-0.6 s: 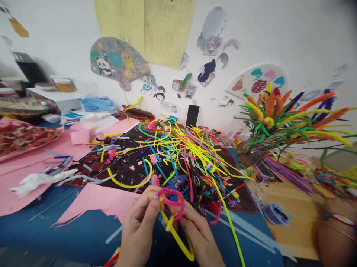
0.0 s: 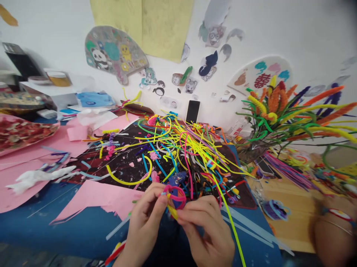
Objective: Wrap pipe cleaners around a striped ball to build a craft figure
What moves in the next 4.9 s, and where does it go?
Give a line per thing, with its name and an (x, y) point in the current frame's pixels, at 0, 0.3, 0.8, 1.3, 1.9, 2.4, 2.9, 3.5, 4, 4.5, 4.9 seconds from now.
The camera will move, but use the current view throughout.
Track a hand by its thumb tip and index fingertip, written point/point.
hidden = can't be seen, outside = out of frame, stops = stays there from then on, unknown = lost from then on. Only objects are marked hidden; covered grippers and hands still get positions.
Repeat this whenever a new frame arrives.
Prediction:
striped ball figure with pink loops: (175, 199) (169, 191) (169, 192) (171, 196) (173, 201) (173, 198) (176, 208) (176, 210) (174, 220) (170, 211) (166, 209)
yellow pipe cleaner: (173, 212) (193, 231) (178, 242) (172, 226) (172, 216) (174, 222) (178, 225) (183, 227) (181, 242) (190, 228) (177, 223)
left hand: (166, 192)/(170, 207) (161, 186)/(167, 199) (159, 186)/(167, 197) (162, 194)/(169, 201) (163, 190)/(169, 198) (168, 187)/(167, 199) (174, 189)/(171, 206) (179, 197)/(174, 210) (176, 197)/(175, 211) (167, 195)/(165, 208) (166, 199)/(165, 210)
right hand: (184, 214)/(177, 219) outside (234, 237)/(216, 234) (166, 238)/(175, 211) (184, 223)/(173, 222) (188, 212)/(174, 203) (183, 219)/(179, 222) (192, 215)/(179, 216) (188, 222)/(177, 228) (186, 224)/(181, 216) (184, 218)/(173, 217)

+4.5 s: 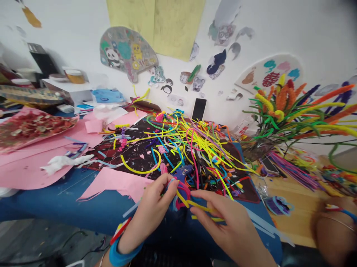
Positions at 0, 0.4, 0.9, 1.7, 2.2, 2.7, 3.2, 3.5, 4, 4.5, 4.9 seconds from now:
striped ball figure with pink loops: (180, 194) (176, 192) (179, 199) (175, 194) (173, 192) (172, 194) (174, 196) (173, 199) (177, 200) (183, 197) (185, 194)
yellow pipe cleaner: (198, 207) (186, 204) (177, 206) (176, 203) (174, 199) (175, 199) (175, 208) (174, 209) (179, 207) (187, 237) (188, 231)
left hand: (177, 180)/(175, 192) (177, 184)/(175, 193) (177, 181)/(176, 194) (173, 179)/(173, 192) (172, 177)/(176, 188) (170, 176)/(175, 189) (168, 183)/(173, 194) (167, 180)/(168, 196) (180, 209)/(177, 191) (182, 206)/(187, 211) (186, 201)/(189, 210)
right hand: (195, 203)/(190, 197) (193, 200)/(182, 199) (178, 208)/(176, 213) (182, 204)/(174, 207) (179, 201)/(173, 203) (178, 207)/(172, 209) (175, 203)/(174, 217) (174, 209)/(168, 214) (191, 213)/(183, 221) (196, 203)/(193, 225) (191, 206)/(191, 227)

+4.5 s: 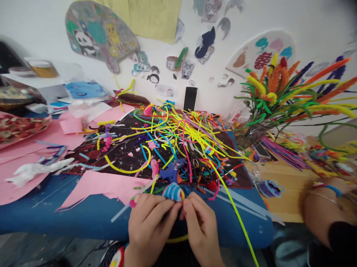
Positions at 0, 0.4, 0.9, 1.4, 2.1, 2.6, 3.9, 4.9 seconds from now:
striped ball figure with pink loops: (173, 195) (175, 192) (176, 193) (175, 189) (178, 193) (177, 191) (179, 184) (176, 184)
yellow pipe cleaner: (178, 238) (179, 231) (177, 232) (178, 220) (180, 228) (182, 212) (186, 194) (185, 193)
left hand: (173, 205)/(177, 211) (177, 199)/(180, 209) (175, 198)/(179, 208) (174, 195)/(175, 196) (183, 207)/(179, 205) (175, 198)/(175, 198) (176, 194)/(169, 196) (171, 187)/(172, 192)
right hand: (187, 201)/(185, 224) (182, 203)/(183, 226) (185, 199)/(180, 215) (185, 199)/(178, 198) (188, 196)/(184, 197) (189, 196)/(186, 199) (180, 194)/(187, 193) (178, 193)/(183, 191)

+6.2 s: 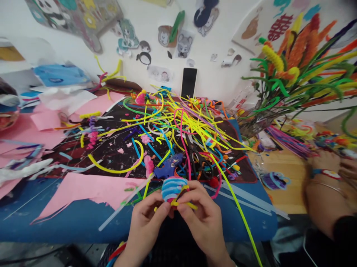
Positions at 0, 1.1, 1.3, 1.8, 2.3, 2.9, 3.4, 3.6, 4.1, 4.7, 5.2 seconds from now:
striped ball figure with pink loops: (174, 191) (180, 200) (178, 199) (174, 201) (176, 200) (175, 192) (177, 201) (178, 200) (190, 217) (187, 222) (179, 203)
yellow pipe cleaner: (184, 203) (206, 198) (204, 198) (198, 227) (203, 229) (202, 224) (207, 225) (208, 222) (224, 251) (211, 237) (193, 178)
left hand: (170, 201)/(172, 209) (176, 206)/(179, 210) (174, 205)/(181, 205) (180, 213)/(181, 212) (175, 213)/(184, 212) (174, 205)/(176, 199) (174, 218)/(176, 210) (164, 215)/(164, 190) (190, 214)/(193, 202) (194, 220)/(185, 197) (183, 189)/(167, 185)
right hand: (177, 203)/(176, 206) (194, 194)/(194, 199) (192, 191)/(193, 198) (188, 194)/(195, 197) (189, 189)/(199, 190) (189, 183)/(206, 188) (190, 189)/(210, 190) (194, 192)/(215, 195) (193, 203)/(212, 206) (191, 211)/(205, 213) (186, 212)/(185, 215)

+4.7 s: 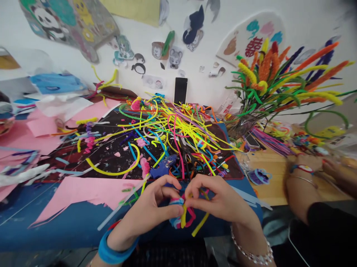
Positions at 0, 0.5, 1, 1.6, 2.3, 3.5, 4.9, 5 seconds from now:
striped ball figure with pink loops: (180, 212) (173, 197) (171, 195) (169, 193) (171, 192) (168, 206) (169, 197) (168, 197)
yellow pipe cleaner: (201, 222) (185, 174) (187, 180) (186, 181) (187, 178) (181, 192) (181, 181) (186, 179)
left hand: (187, 210)/(178, 192) (177, 184)/(162, 182) (177, 183)/(163, 180) (176, 188)/(167, 181) (180, 204)/(171, 177) (167, 223)/(177, 194) (175, 192)/(168, 181) (173, 192)/(166, 181)
right hand: (184, 202)/(195, 203) (180, 204)/(179, 207) (179, 203)/(179, 210) (177, 205)/(178, 211) (179, 200)/(178, 207) (179, 215)/(181, 224) (181, 200)/(181, 203) (188, 193)/(189, 181)

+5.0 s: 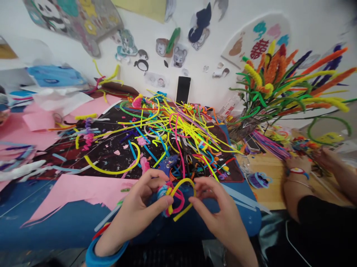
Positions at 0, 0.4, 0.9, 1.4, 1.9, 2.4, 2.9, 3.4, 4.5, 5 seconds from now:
striped ball figure with pink loops: (169, 200) (172, 204) (173, 204) (170, 197) (169, 194) (174, 196) (173, 193) (168, 186) (169, 187) (166, 185)
yellow pipe cleaner: (188, 181) (199, 184) (192, 183) (191, 181) (190, 180) (187, 178) (179, 194) (181, 209) (184, 198) (177, 207)
left hand: (175, 194)/(168, 183) (177, 204)/(171, 191) (178, 200)/(173, 191) (180, 196)/(171, 186) (173, 190)/(171, 183) (176, 194)/(176, 175) (173, 194)/(180, 173) (167, 187)/(174, 172) (167, 197)/(171, 183) (163, 192)/(167, 183)
right hand: (189, 196)/(191, 183) (207, 180)/(203, 181) (196, 182)/(189, 183) (178, 211)/(172, 200) (181, 196)/(172, 194) (190, 193)/(180, 191) (185, 202)/(178, 203) (210, 243)/(203, 245) (180, 195)/(173, 195) (176, 205)/(168, 193)

